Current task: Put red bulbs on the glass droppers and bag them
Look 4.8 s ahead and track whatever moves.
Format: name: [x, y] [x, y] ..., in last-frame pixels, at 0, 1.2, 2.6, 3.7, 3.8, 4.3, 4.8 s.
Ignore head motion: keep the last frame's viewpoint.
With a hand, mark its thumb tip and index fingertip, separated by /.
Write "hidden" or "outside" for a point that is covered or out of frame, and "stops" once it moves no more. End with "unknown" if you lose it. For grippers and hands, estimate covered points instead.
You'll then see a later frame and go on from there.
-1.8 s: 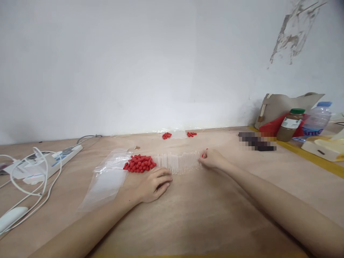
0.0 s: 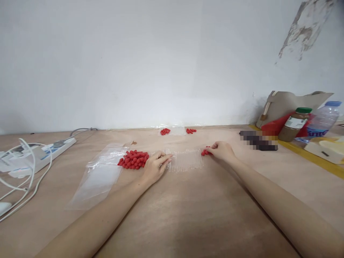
red rubber bulb: [207, 149] [187, 160] [188, 167] [191, 151] [193, 146] [205, 141] [196, 149]
clear glass dropper tube: [171, 157] [176, 161] [178, 167] [179, 157] [183, 154] [205, 156] [205, 158]
left hand: [169, 159]/[173, 155] [172, 163]/[176, 161] [171, 167]/[179, 166] [176, 163]/[177, 159] [178, 164]/[178, 158] [177, 170]/[175, 157] [175, 165]/[172, 157]
right hand: [208, 148]/[212, 152] [189, 162]/[182, 160] [186, 169]/[183, 169] [188, 154]/[188, 149] [192, 147]/[192, 141] [204, 144]/[202, 142] [206, 144]/[208, 145]

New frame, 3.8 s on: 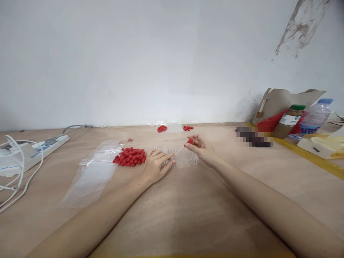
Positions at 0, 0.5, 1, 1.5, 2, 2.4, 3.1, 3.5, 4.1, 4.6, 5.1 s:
red rubber bulb: [189, 143] [201, 138] [192, 146] [192, 146] [192, 146] [192, 146] [199, 146] hidden hidden hidden hidden
clear glass dropper tube: [179, 150] [201, 152] [201, 155] [201, 155] [201, 155] [201, 155] [205, 156] hidden hidden hidden hidden
red rubber bulb: hidden hidden hidden hidden hidden hidden hidden [202, 148] [185, 158] [185, 160] [185, 163]
clear glass dropper tube: hidden hidden hidden hidden hidden hidden [171, 155] [168, 144] [173, 158] [175, 160] [176, 163]
left hand: [174, 161]/[174, 155] [173, 167]/[171, 154] [171, 162]/[169, 154] [170, 149]/[163, 151] [170, 152]/[165, 155] [172, 153]/[164, 155] [171, 154]/[165, 157] [166, 145]/[165, 150] [169, 159]/[172, 159] [169, 161]/[175, 161] [166, 163]/[175, 162]
right hand: [188, 144]/[189, 138] [201, 141]/[199, 139] [202, 141]/[204, 142] [206, 148]/[211, 150] [207, 147]/[203, 146] [204, 158]/[210, 158] [202, 153]/[206, 154] [204, 154]/[209, 154] [184, 160]/[182, 159] [184, 161]/[180, 161] [184, 165]/[181, 165]

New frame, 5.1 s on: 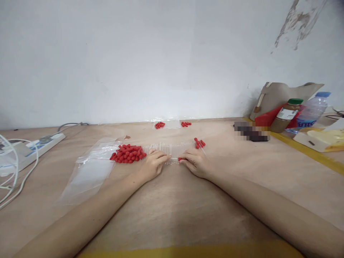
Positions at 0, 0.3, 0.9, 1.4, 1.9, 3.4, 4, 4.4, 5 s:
red rubber bulb: [182, 159] [183, 161] [181, 155] [207, 127] [203, 141] hidden hidden hidden hidden
clear glass dropper tube: [173, 159] [173, 160] [173, 157] [207, 141] [207, 150] hidden hidden hidden hidden
red rubber bulb: hidden hidden hidden hidden hidden [183, 153] [182, 156] [182, 161] [182, 163]
left hand: [163, 159]/[172, 159] [164, 160]/[173, 161] [172, 159]/[176, 158] [161, 152]/[161, 149] [164, 153]/[161, 150] [162, 156]/[166, 157] [165, 160]/[169, 157] [164, 160]/[170, 159] [169, 162]/[172, 162]
right hand: [181, 161]/[178, 161] [181, 162]/[178, 162] [179, 158]/[176, 157] [202, 129]/[204, 128] [201, 136]/[206, 138] [182, 156]/[178, 153] [180, 159]/[178, 158] [180, 161]/[178, 161] [179, 164]/[180, 163]

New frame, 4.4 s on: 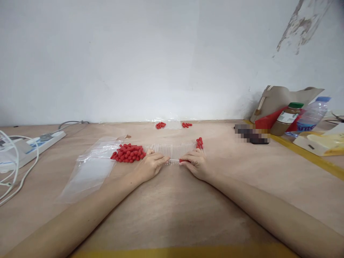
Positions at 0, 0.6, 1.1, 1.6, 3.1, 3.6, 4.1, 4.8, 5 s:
red rubber bulb: [183, 161] [183, 163] [186, 152] [218, 132] [206, 143] hidden hidden hidden hidden
clear glass dropper tube: [174, 161] [173, 162] [176, 158] [215, 145] [208, 153] hidden hidden hidden hidden
red rubber bulb: hidden hidden hidden hidden hidden [208, 138] [210, 138] [207, 136] [199, 137]
left hand: [165, 160]/[170, 160] [170, 162]/[172, 162] [172, 162]/[176, 160] [168, 160]/[167, 147] [168, 159]/[168, 153] [168, 159]/[167, 152] [173, 150]/[169, 149] [173, 135]/[170, 141] [170, 133]/[171, 135]
right hand: [181, 162]/[179, 162] [180, 164]/[180, 163] [178, 157]/[178, 149] [214, 129]/[216, 127] [210, 142]/[210, 143] [211, 137]/[211, 138] [212, 140]/[211, 137] [207, 136]/[210, 135] [199, 138]/[195, 135]

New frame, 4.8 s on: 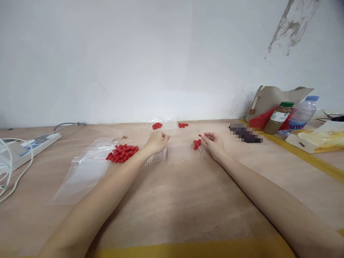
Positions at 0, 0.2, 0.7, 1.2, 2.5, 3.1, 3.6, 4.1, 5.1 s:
red rubber bulb: [202, 135] [193, 136] [179, 153] [179, 154] [180, 156] [180, 154] [180, 156] [180, 161] [182, 157]
clear glass dropper tube: [163, 138] [159, 133] [168, 153] [169, 154] [169, 154] [170, 155] [171, 157] [171, 161] [172, 160]
left hand: [168, 136]/[165, 141] [165, 133]/[165, 135] [165, 156]/[172, 151] [165, 158]/[172, 154] [165, 158]/[170, 154] [167, 158]/[170, 155] [164, 159]/[171, 158] [164, 161]/[172, 162] [168, 162]/[169, 162]
right hand: [202, 136]/[204, 134] [193, 137]/[190, 135] [179, 155]/[176, 153] [177, 157]/[175, 156] [179, 158]/[175, 157] [177, 157]/[177, 156] [176, 159]/[174, 158] [175, 164]/[173, 163] [178, 160]/[179, 160]

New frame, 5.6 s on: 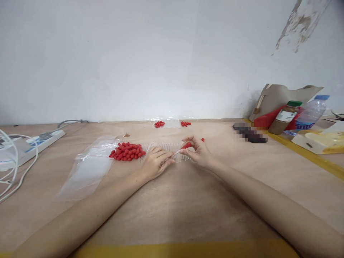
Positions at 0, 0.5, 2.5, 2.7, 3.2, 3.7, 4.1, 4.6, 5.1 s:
red rubber bulb: [187, 145] [212, 134] hidden hidden hidden hidden hidden hidden hidden
clear glass dropper tube: [176, 153] [211, 148] hidden hidden hidden hidden hidden hidden hidden
red rubber bulb: hidden hidden [205, 136] [208, 137] [208, 139] [195, 139] [181, 157] [181, 161] [181, 163]
clear glass dropper tube: hidden hidden hidden hidden [177, 150] [168, 151] [169, 158] [171, 161] [171, 163]
left hand: [173, 160]/[175, 154] [170, 160]/[172, 152] [172, 153]/[169, 152] [174, 150]/[170, 151] [175, 147]/[171, 149] [164, 154]/[164, 154] [165, 160]/[169, 159] [165, 162]/[168, 164] [164, 164]/[170, 165]
right hand: [181, 151]/[181, 141] [209, 136]/[210, 133] [206, 135]/[204, 137] [211, 135]/[206, 137] [209, 135]/[208, 139] [197, 136]/[199, 139] [181, 159]/[176, 158] [180, 163]/[175, 162] [179, 164]/[175, 165]

